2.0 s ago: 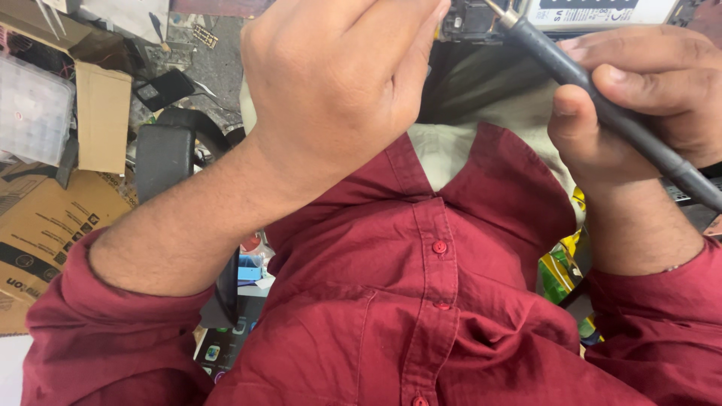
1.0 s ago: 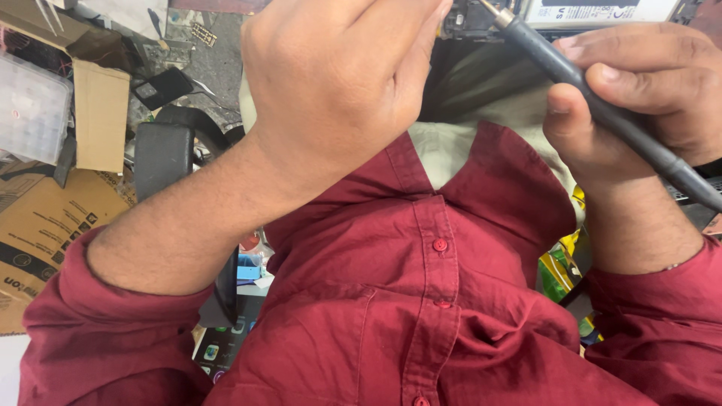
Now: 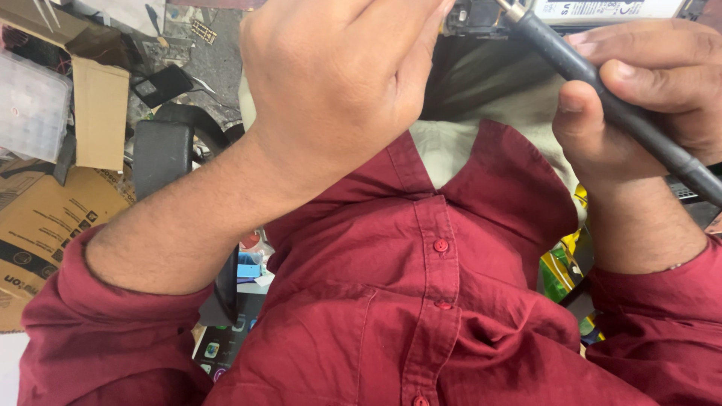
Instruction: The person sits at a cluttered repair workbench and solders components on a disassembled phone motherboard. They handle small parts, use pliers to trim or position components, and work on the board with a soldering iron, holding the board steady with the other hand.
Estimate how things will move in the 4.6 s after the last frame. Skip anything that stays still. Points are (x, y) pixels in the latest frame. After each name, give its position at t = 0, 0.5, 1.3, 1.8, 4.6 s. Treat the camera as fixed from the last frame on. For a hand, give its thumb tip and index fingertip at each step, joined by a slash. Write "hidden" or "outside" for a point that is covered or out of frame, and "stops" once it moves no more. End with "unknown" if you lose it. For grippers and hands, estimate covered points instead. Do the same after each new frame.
left hand: (420, 19)/outside (419, 19)/outside (418, 17)/outside (403, 31)/outside outside

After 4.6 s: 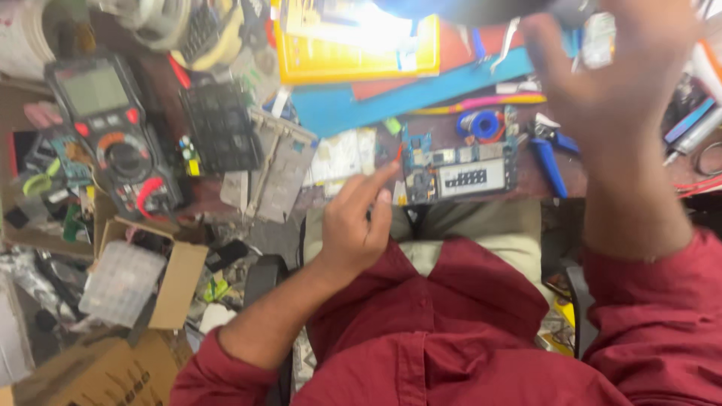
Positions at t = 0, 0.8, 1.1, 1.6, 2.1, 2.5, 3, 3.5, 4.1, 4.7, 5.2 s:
blue-handled cutting pliers: (552, 150) (552, 150) (552, 150) (552, 150) (552, 150) (553, 140) (583, 155) (468, 259) (442, 265) (432, 254) (409, 235)
small grey spool of thin wire: hidden hidden hidden hidden (372, 219) (372, 215) (374, 217) (371, 205) (382, 165) (364, 197) (364, 205)
left hand: (383, 194)/(393, 165) (388, 186)/(389, 159) (400, 212)/(401, 165) (388, 200)/(399, 170) (385, 202)/(393, 165) (386, 201)/(393, 165) (390, 202)/(395, 167) (389, 191)/(393, 158) (387, 159)/(391, 148) (382, 185)/(396, 150) (378, 194)/(385, 151)
right hand: (545, 25)/outside (401, 198)/(400, 193) (406, 195)/(402, 188) (403, 196)/(400, 189) (422, 198)/(424, 185) (563, 176)/(581, 145) (585, 183)/(599, 151) (481, 278)/(465, 245) (447, 281)/(433, 255) (443, 239)/(407, 236) (423, 224)/(389, 213)

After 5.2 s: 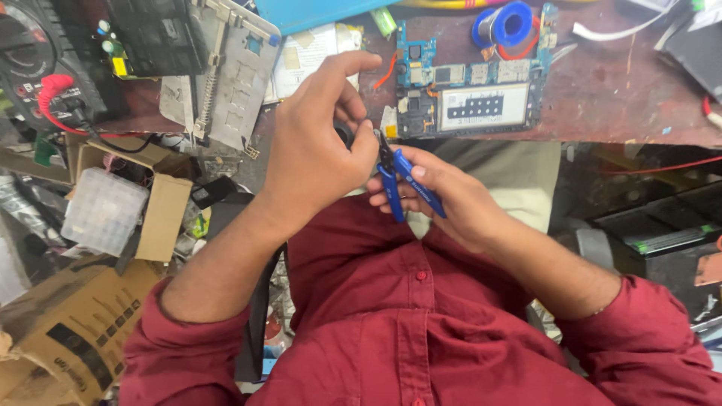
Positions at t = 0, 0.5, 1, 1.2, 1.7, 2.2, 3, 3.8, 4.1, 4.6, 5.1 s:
blue-handled cutting pliers: (399, 178) (397, 171) (401, 171) (400, 171) (401, 171) (400, 169) (403, 161) (386, 184) (464, 195) (476, 174) (469, 170)
small grey spool of thin wire: (343, 134) (350, 140) (353, 144) (350, 144) (348, 145) (347, 146) (348, 146) (329, 141) (351, 178) (376, 196) (390, 208)
left hand: (364, 122)/(374, 59) (365, 128)/(378, 69) (368, 132)/(381, 71) (367, 130)/(381, 70) (366, 128)/(375, 77) (367, 129)/(377, 79) (367, 131)/(378, 84) (352, 121)/(354, 76) (388, 166)/(391, 120) (403, 196)/(410, 113) (418, 210)/(420, 127)
right hand: (417, 165)/(380, 151) (414, 165)/(382, 147) (414, 164)/(383, 148) (416, 166)/(384, 149) (415, 166)/(383, 148) (415, 169)/(383, 148) (417, 169)/(394, 142) (395, 189)/(368, 164) (440, 210)/(456, 170) (433, 202)/(469, 159) (425, 200)/(463, 164)

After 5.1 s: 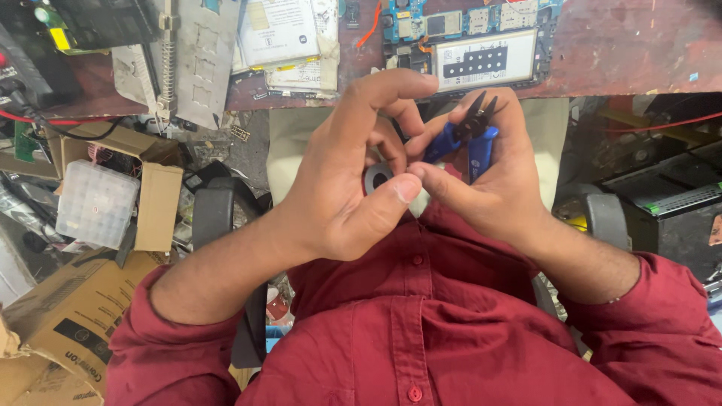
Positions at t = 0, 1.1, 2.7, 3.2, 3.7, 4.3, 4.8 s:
blue-handled cutting pliers: (468, 134) (507, 140) (617, 6) stops
small grey spool of thin wire: (379, 180) (353, 148) (349, 142) (353, 142) (336, 137) (350, 127) (403, 165)
left hand: (410, 181)/(410, 83) (414, 132)/(403, 75) (392, 130)/(385, 126) (397, 129)/(387, 124) (392, 123)/(377, 114) (407, 106)/(400, 96) (457, 138)/(458, 123)
right hand: (420, 172)/(461, 128) (452, 154)/(502, 121) unknown

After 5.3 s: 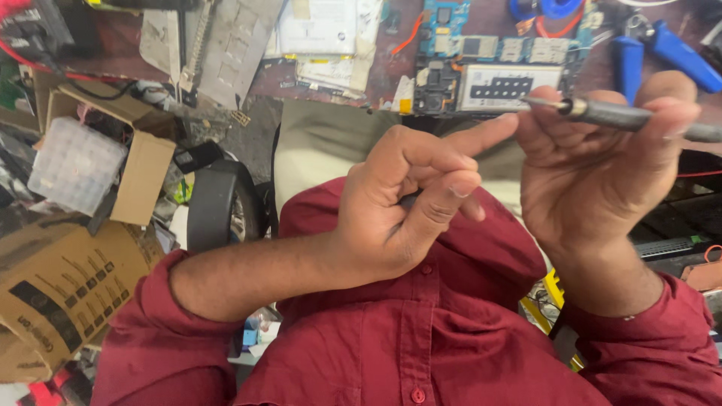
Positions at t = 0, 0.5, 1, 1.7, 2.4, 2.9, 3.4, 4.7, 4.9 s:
black soldering iron: (637, 120) (626, 137) (610, 141) (607, 149) (607, 150) (606, 151) (608, 147) (567, 138) (542, 150)
left hand: (458, 187)/(451, 173) (453, 187)/(447, 167) (448, 180)/(438, 158) (451, 184)/(440, 161) (449, 182)/(437, 163) (447, 179)/(438, 160) (449, 181)/(436, 167) (407, 87)/(397, 91) (403, 87)/(397, 90)
right hand: (686, 123)/(620, 120) (677, 139)/(586, 151) (669, 145)/(578, 158) (663, 151)/(575, 162) (658, 155)/(579, 156) (647, 156)/(582, 148) (638, 156)/(587, 139) (540, 147)/(591, 133) (507, 148)/(552, 138)

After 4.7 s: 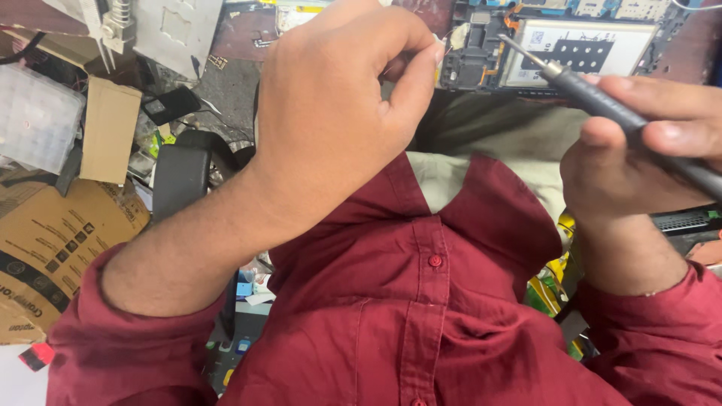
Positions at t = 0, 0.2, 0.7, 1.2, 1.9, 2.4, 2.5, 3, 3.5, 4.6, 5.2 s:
black soldering iron: (632, 122) (601, 138) (571, 140) (564, 137) (566, 136) (577, 135) (576, 133) (578, 134) (572, 134) (579, 140) (582, 142)
left hand: (434, 50)/(420, 56) (429, 50)/(421, 54) (421, 54)/(419, 52) (419, 54)/(414, 56) (417, 54)/(414, 57) (417, 55)/(416, 57) (419, 52)/(415, 60) (423, 52)/(418, 58) (423, 52)/(421, 53) (431, 50)/(419, 51) (425, 53)/(417, 50)
right hand: (594, 132)/(665, 116) (551, 131)/(617, 125) (516, 120)/(573, 122) (514, 119)/(569, 122) (518, 120)/(571, 119) (522, 121)/(588, 114) (522, 122)/(589, 115) (524, 123)/(591, 117) (517, 120)/(588, 117) (527, 117)/(590, 116) (526, 119)/(582, 116)

